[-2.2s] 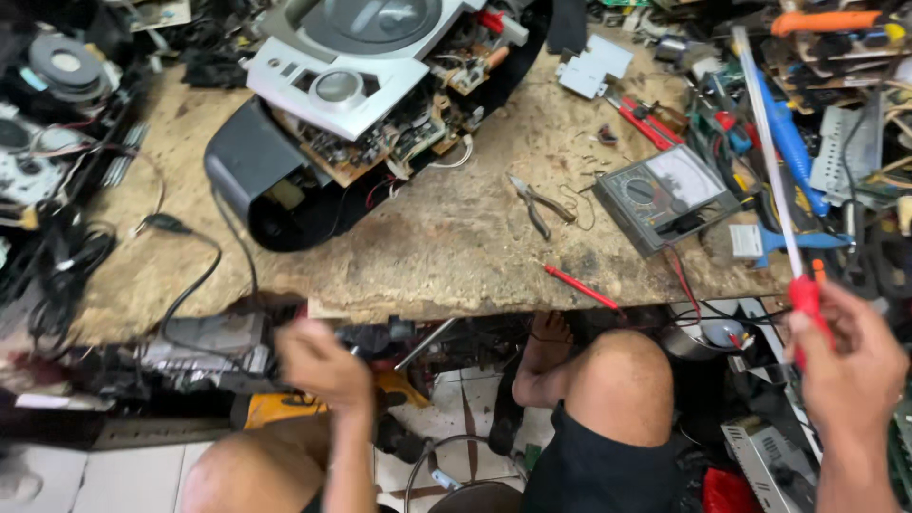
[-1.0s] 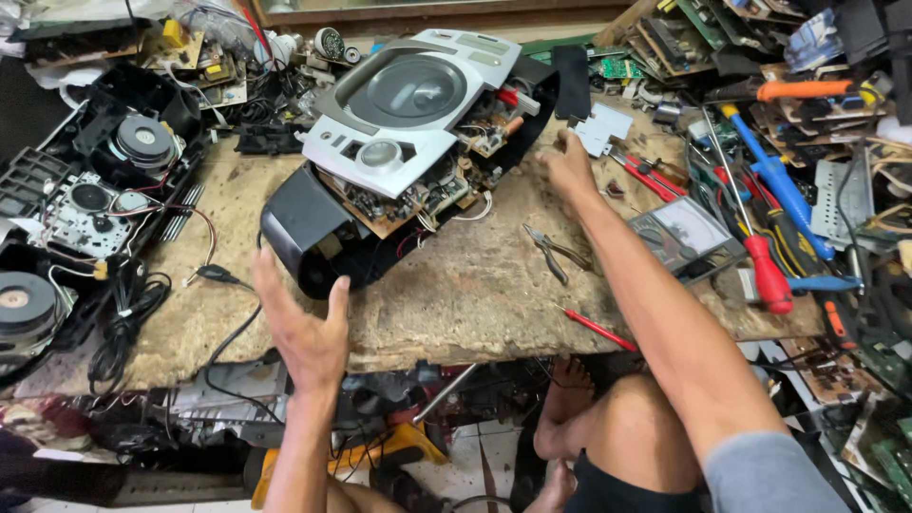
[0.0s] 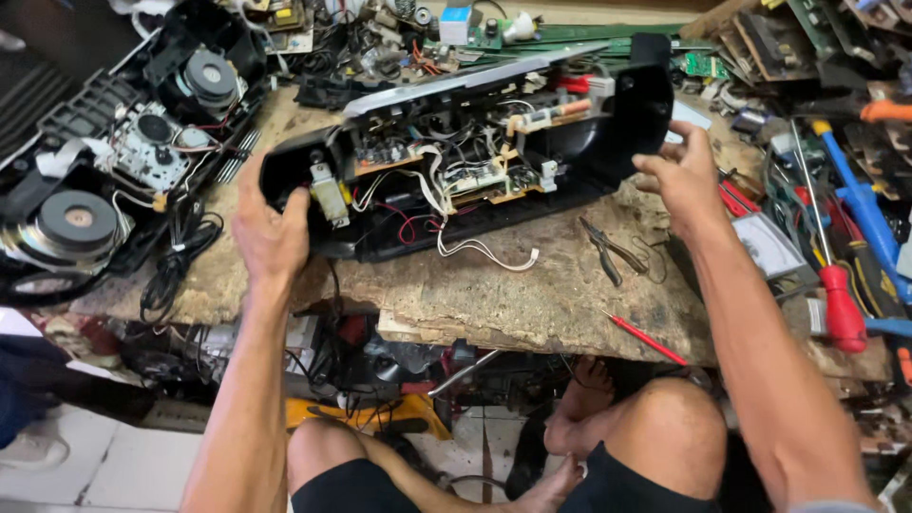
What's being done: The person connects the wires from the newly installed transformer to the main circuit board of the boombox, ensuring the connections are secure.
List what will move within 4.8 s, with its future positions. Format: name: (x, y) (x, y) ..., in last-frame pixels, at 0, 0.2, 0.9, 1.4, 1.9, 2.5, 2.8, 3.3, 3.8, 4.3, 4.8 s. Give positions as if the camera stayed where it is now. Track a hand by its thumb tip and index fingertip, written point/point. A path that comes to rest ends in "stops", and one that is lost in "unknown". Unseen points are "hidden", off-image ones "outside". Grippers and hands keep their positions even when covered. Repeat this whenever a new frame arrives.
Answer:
white wire pair with connector: (467, 245) (467, 245) (467, 245) (467, 245) (453, 245) (447, 239) (448, 246) (443, 236) stops
left hand: (304, 187)/(264, 146) (299, 184)/(261, 142) (292, 182)/(262, 142) (290, 178)/(255, 143) (419, 211)/(415, 191) (410, 206)/(409, 197) (415, 217)/(414, 207) (410, 204)/(406, 200) (417, 215)/(413, 194) (419, 215)/(417, 206) (409, 210)/(412, 198)
right hand: (636, 156)/(672, 124) (594, 187)/(599, 172) (490, 245)/(481, 245) (471, 224)/(474, 217) (473, 224)/(474, 219) (474, 220)/(476, 214) (477, 224)/(478, 218) (474, 225)/(478, 217) (457, 228)/(458, 225) (457, 235)/(463, 232) (461, 242)/(473, 234)

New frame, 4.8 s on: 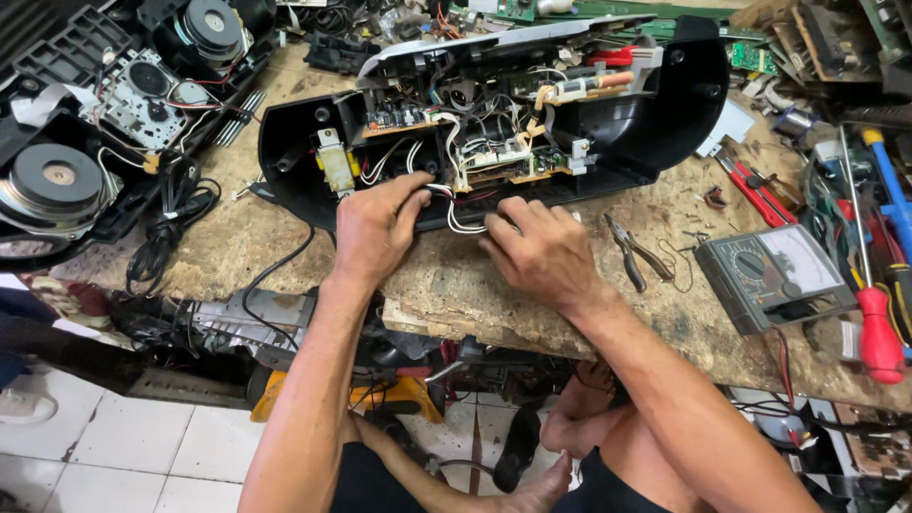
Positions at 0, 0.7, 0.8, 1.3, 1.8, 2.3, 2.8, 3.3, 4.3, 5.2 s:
white wire pair with connector: (457, 227) (452, 233) (449, 237) (430, 251) (437, 249) (438, 244) (456, 228) (449, 240) (465, 217) (453, 217)
left hand: (429, 196)/(433, 183) (429, 199)/(436, 182) (426, 200)/(436, 182) (419, 207)/(433, 195) (422, 205)/(434, 196) (424, 197)/(438, 182) (427, 216)/(442, 177) (435, 208)/(447, 182) (433, 186)/(436, 171) (428, 178)/(431, 170)
right hand: (484, 236)/(496, 227) (495, 234)/(489, 239) (492, 238)/(485, 244) (454, 282)/(460, 286) (461, 278)/(470, 281) (468, 268)/(461, 268) (494, 244)/(487, 239) (465, 227)/(466, 220) (483, 203)/(488, 207) (470, 198)/(473, 194)

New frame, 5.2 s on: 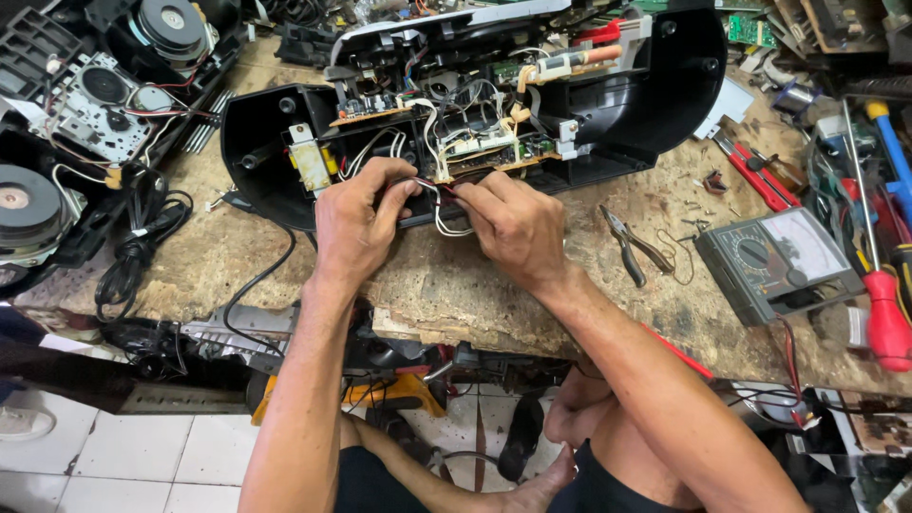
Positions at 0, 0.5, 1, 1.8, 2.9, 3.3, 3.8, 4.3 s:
white wire pair with connector: (440, 224) (447, 216) (446, 209) (444, 203) (446, 214) (444, 210) (450, 191) (524, 164)
left hand: (412, 181)/(415, 173) (405, 182)/(407, 177) (403, 175)/(397, 149) (384, 164)/(394, 150) (410, 186)/(411, 171) (447, 232)/(423, 183) (439, 243)/(421, 183) (442, 248)/(422, 186)
right hand: (459, 200)/(462, 196) (473, 199)/(485, 202) (472, 205)/(471, 201) (451, 231)/(448, 223) (455, 243)/(451, 223) (450, 237)/(452, 229) (472, 211)/(466, 211) (594, 172)/(560, 166)

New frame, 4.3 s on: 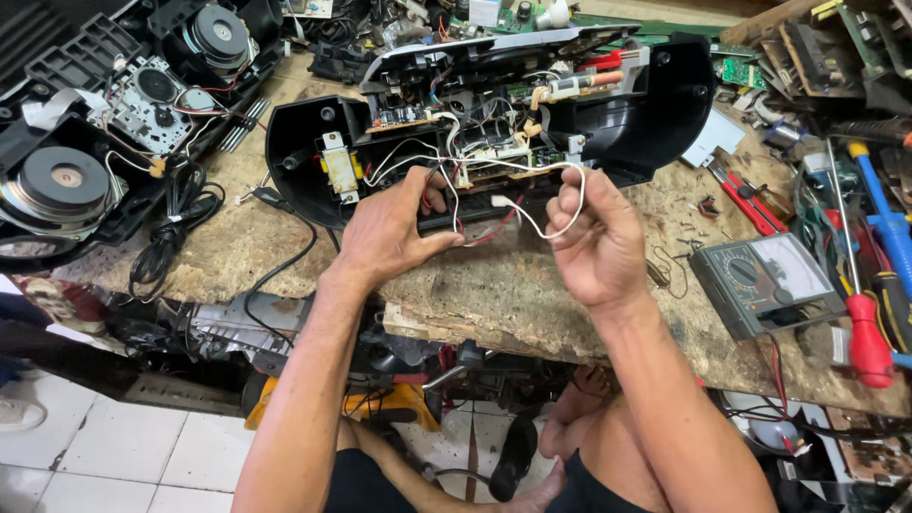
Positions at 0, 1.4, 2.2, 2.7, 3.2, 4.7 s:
white wire pair with connector: (534, 170) (515, 184) (438, 252) (410, 265) (402, 264) (390, 266)
left hand: (455, 244)/(440, 187) (454, 244)/(438, 188) (435, 189)/(439, 140) (433, 184)/(444, 177) (431, 183)/(443, 177) (429, 186)/(428, 149)
right hand: (597, 179)/(567, 173) (568, 188)/(577, 167) (455, 320)/(435, 287) (461, 246)/(455, 225) (488, 201)/(490, 204) (402, 296)/(406, 245)

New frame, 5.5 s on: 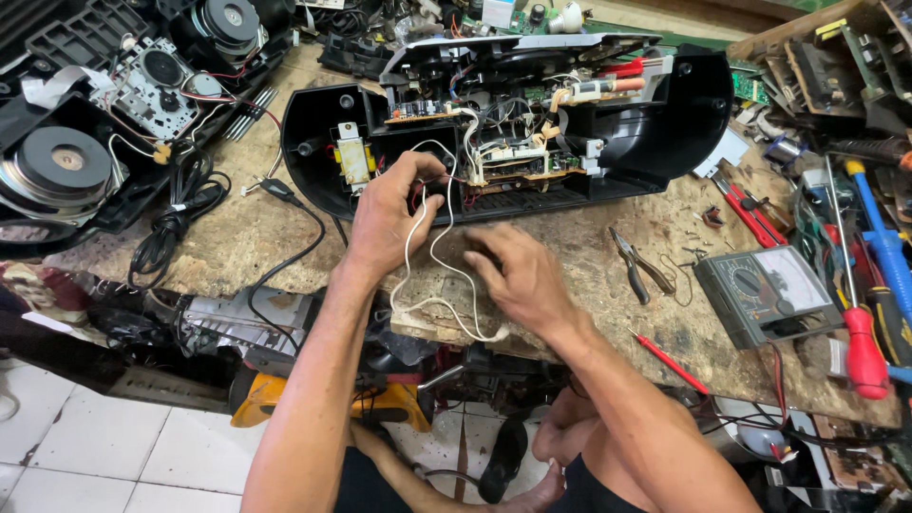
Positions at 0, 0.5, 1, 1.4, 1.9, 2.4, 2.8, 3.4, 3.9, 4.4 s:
white wire pair with connector: (425, 264) (432, 272) (463, 275) (464, 272) (456, 261) (434, 257) (453, 248) (453, 226) (464, 220) (464, 241)
left hand: (439, 197)/(442, 171) (442, 191)/(442, 142) (424, 187)/(433, 142) (428, 177)/(437, 149) (431, 169)/(435, 144) (430, 172)/(438, 148) (429, 162)/(431, 145) (453, 174)/(454, 158) (453, 166)/(453, 148) (460, 165)/(454, 143)
right hand: (465, 262)/(465, 242) (426, 318)/(417, 305) (494, 305)/(468, 283) (491, 315)/(477, 292) (489, 288)/(482, 272) (425, 223)/(434, 209) (473, 196)/(475, 194) (436, 232)/(459, 207) (462, 229)/(467, 182) (475, 222)/(454, 186)

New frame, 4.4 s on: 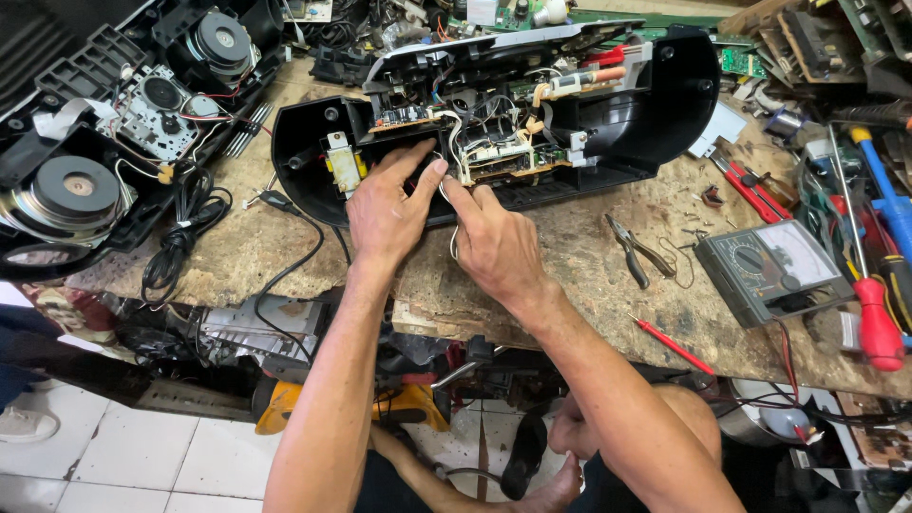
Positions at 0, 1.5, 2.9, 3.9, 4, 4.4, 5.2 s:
white wire pair with connector: (453, 235) (467, 190) (462, 188) (456, 183) (454, 181) (454, 182) (504, 237)
left hand: (442, 161)/(436, 141) (444, 186)/(445, 180) (443, 174)/(441, 151) (442, 172)/(439, 148) (442, 173)/(439, 149) (441, 175)/(433, 155) (454, 177)/(438, 152)
right hand: (463, 216)/(439, 183) (475, 193)/(478, 200) (464, 195)/(478, 212) (460, 190)/(475, 210) (461, 192)/(476, 211) (465, 190)/(477, 213) (602, 194)/(604, 176)

